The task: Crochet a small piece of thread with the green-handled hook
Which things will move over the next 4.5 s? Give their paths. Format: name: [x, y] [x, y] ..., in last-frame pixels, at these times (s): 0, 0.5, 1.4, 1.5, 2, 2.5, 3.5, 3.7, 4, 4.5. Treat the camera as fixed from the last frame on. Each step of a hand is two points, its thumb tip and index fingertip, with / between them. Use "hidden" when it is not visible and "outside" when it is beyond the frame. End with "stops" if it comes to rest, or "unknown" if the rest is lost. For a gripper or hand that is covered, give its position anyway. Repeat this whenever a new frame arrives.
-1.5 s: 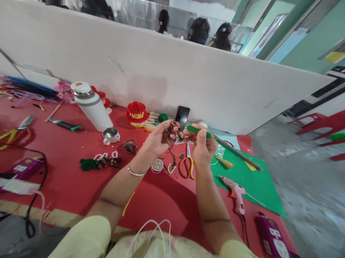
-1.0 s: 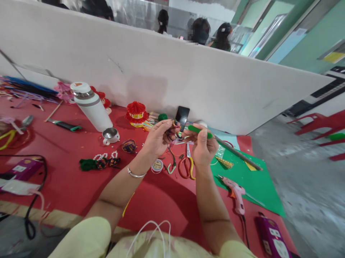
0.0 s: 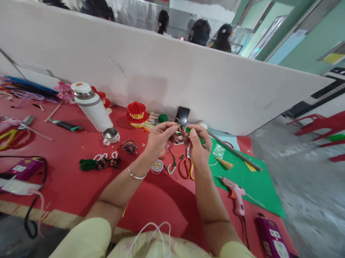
green-handled crochet hook: [193, 133] [192, 132] [185, 134] [186, 134] [191, 134] [192, 137] [193, 140] [191, 140] [191, 142] [192, 140]
multicolored thread piece: [180, 130] [178, 131] [176, 130] [175, 130] [174, 135] [173, 134] [168, 128] stops
left hand: [180, 125]/[177, 127] [177, 125]/[176, 125] [177, 124]/[174, 118] [176, 125]/[174, 119] [178, 133]/[178, 124] [175, 133]/[177, 125] [173, 129]/[174, 119] [172, 128]/[172, 117] stops
right hand: [192, 130]/[188, 129] [197, 127]/[183, 132] [182, 135]/[178, 131] [183, 135]/[178, 129] [191, 132]/[185, 137] [192, 133]/[185, 137] [189, 133]/[182, 136] [187, 134]/[180, 133] [183, 137]/[177, 131] [183, 133]/[177, 130]

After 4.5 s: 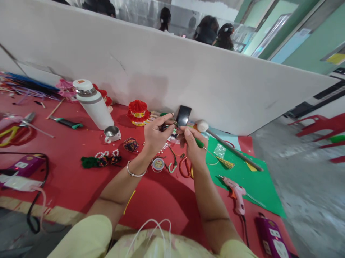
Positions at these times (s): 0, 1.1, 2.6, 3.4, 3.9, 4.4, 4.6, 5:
multicolored thread piece: [170, 125] [171, 126] [178, 130] [179, 130] [178, 129] stops
right hand: [185, 131]/[179, 129] [181, 132]/[176, 130] [197, 134]/[190, 129] [197, 134]/[190, 129] [191, 135]/[186, 131] [187, 137]/[182, 132] [184, 137]/[182, 131] [183, 137]/[180, 131]

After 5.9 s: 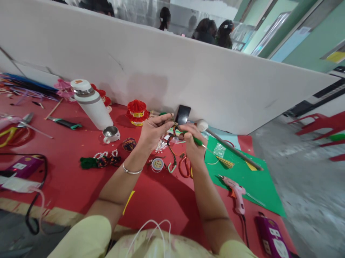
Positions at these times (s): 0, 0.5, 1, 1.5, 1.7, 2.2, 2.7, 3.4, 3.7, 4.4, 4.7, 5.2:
green-handled crochet hook: [193, 138] [188, 143] [190, 142] [188, 140] [188, 142] [190, 141] [193, 142] [194, 144] [194, 144] [192, 143] [190, 145] [195, 142]
multicolored thread piece: [174, 131] [178, 127] [178, 125] [177, 130] [178, 130] [177, 130] [178, 134] [177, 133] [175, 133] stops
left hand: [177, 123]/[173, 115] [182, 128]/[181, 117] [183, 129]/[179, 114] [179, 128]/[176, 115] [180, 126]/[177, 116] [181, 128]/[176, 115] [177, 129]/[177, 120] [174, 129]/[174, 120] [174, 130]/[174, 121] [176, 127]/[174, 120] [175, 128]/[174, 120] [173, 130]/[174, 122]
right hand: [184, 133]/[179, 128] [178, 140]/[180, 128] [180, 139]/[182, 128] [178, 141]/[181, 130] [176, 141]/[178, 131] [178, 139]/[178, 131] [181, 142]/[181, 132] [181, 145]/[178, 135] [182, 145]/[178, 136] [181, 144]/[177, 135] [176, 144]/[175, 135] [185, 141]/[179, 136]

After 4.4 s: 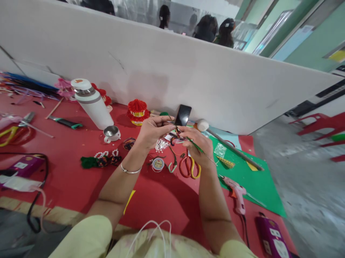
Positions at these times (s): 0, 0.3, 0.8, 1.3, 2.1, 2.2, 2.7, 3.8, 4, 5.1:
green-handled crochet hook: [194, 143] [191, 145] [196, 142] [200, 140] [196, 140] [196, 140] [189, 146] [199, 141] stops
left hand: [177, 128]/[175, 120] [176, 128]/[175, 120] [174, 130]/[175, 122] [175, 133]/[174, 125] [178, 133]/[177, 126] [180, 130]/[178, 123] [180, 130]/[178, 121] [179, 129]/[178, 122] [178, 130]/[177, 123] [182, 137]/[183, 130]
right hand: [182, 145]/[178, 136] [177, 144]/[176, 135] [186, 141]/[180, 136] [199, 137]/[185, 135] [190, 141]/[181, 134] [189, 140]/[181, 133] [177, 146]/[177, 134] [187, 141]/[186, 134] [187, 143]/[185, 136] [192, 143]/[187, 138]

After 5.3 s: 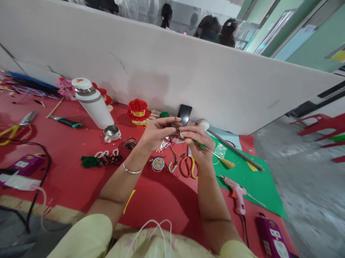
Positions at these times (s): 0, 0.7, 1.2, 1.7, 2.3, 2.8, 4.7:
green-handled crochet hook: [198, 143] [196, 142] [201, 145] [197, 146] [196, 140] [195, 135] [198, 135]
left hand: [181, 130]/[180, 120] [180, 130]/[180, 123] [178, 132]/[179, 125] [178, 133]/[180, 125] [178, 129]/[178, 122] [179, 135]/[180, 123] [187, 138]/[184, 135]
right hand: [183, 140]/[180, 135] [182, 140]/[182, 134] [185, 143]/[185, 136] [184, 143]/[182, 138] [188, 140]/[186, 134] [195, 132]/[189, 131] [192, 132]/[186, 127]

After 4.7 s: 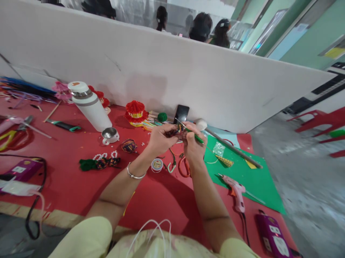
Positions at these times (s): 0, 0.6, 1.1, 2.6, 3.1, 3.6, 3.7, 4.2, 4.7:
green-handled crochet hook: [194, 135] [190, 138] [187, 141] [191, 141] [198, 141] [200, 144] [201, 145] [203, 139] [204, 141]
multicolored thread piece: [175, 132] [175, 132] [174, 131] [176, 136] [176, 136] [171, 138] [171, 140] [173, 145] [173, 144]
left hand: [184, 138]/[181, 134] [181, 127]/[176, 113] [181, 131]/[173, 112] [176, 129]/[176, 118] [175, 131]/[176, 119] [172, 135]/[177, 123] [172, 138]/[179, 126] [177, 140]/[183, 128] [176, 142]/[182, 127]
right hand: [188, 132]/[183, 127] [180, 133]/[179, 129] [177, 134]/[175, 130] [177, 139]/[179, 134] [185, 143]/[182, 137] [186, 145]/[182, 141] [188, 147]/[183, 143] [197, 140]/[189, 139] [194, 141]/[189, 140]

